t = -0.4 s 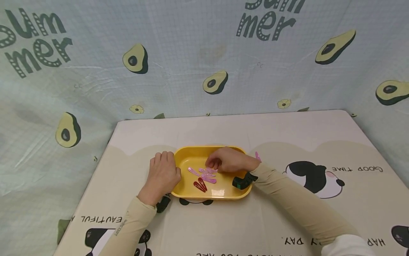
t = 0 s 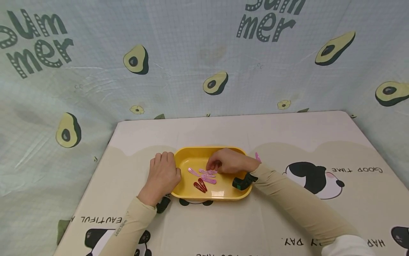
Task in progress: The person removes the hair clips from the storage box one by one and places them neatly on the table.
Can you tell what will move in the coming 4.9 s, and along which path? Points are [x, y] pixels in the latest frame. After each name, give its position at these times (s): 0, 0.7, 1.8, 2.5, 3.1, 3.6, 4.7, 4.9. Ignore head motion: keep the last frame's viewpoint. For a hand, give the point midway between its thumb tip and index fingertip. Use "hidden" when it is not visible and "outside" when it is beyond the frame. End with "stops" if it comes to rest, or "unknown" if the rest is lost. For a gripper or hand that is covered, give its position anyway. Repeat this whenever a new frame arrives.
pink snap hair clip: [211, 171] [210, 173] [208, 172] [214, 169] [221, 164] [229, 158] [254, 146] [256, 146]
right hand: [210, 170] [211, 172] [208, 172] [211, 168] [216, 163] [224, 157] [250, 143] [253, 143]

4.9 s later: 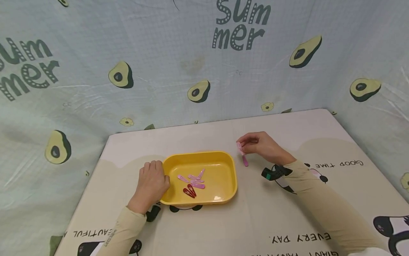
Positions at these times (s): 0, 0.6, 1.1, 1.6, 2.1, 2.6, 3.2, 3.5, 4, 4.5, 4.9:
pink snap hair clip: [240, 149] [246, 151] [247, 154] [248, 157] stops
right hand: [237, 146] [244, 149] [246, 152] [247, 154] [246, 156] [246, 156] [247, 158] [247, 159] [243, 148] [225, 141] [211, 145]

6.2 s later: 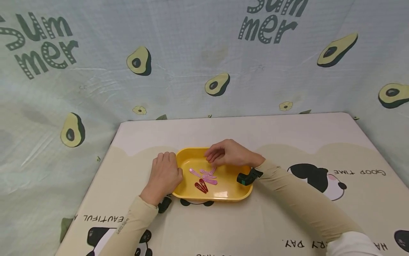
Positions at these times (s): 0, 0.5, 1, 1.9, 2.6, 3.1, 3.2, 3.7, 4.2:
right hand: [206, 163] [205, 166] [206, 167] [209, 170] [210, 173] stops

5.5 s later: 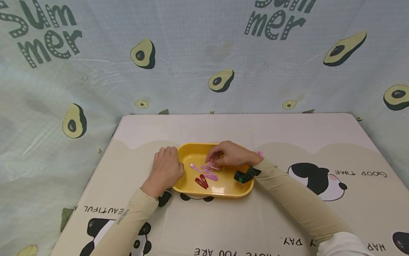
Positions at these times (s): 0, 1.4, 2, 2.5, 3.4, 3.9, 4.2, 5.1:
pink snap hair clip: [212, 166] [218, 157] [230, 151] [243, 148] [265, 147] [270, 152] stops
right hand: [208, 165] [212, 155] [225, 149] [238, 144] [260, 144] [265, 148] [266, 149] [266, 152]

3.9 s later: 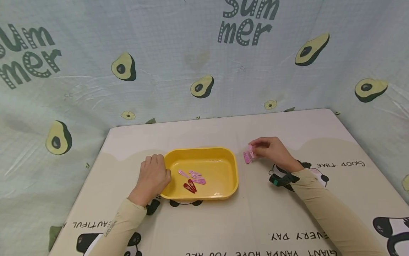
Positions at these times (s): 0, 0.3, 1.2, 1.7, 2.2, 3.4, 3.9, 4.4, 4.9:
right hand: [248, 148] [250, 150] [250, 152] [251, 151] [252, 150] [222, 140] [202, 146] [192, 152] [189, 157]

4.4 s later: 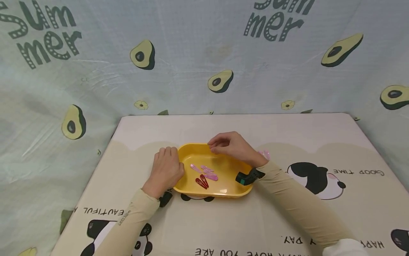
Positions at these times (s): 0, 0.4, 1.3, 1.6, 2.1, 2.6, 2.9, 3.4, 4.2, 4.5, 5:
right hand: [208, 148] [205, 152] [205, 162] [206, 165] [205, 167] [203, 169] [204, 169] [206, 169] [206, 169] [205, 167] [205, 164]

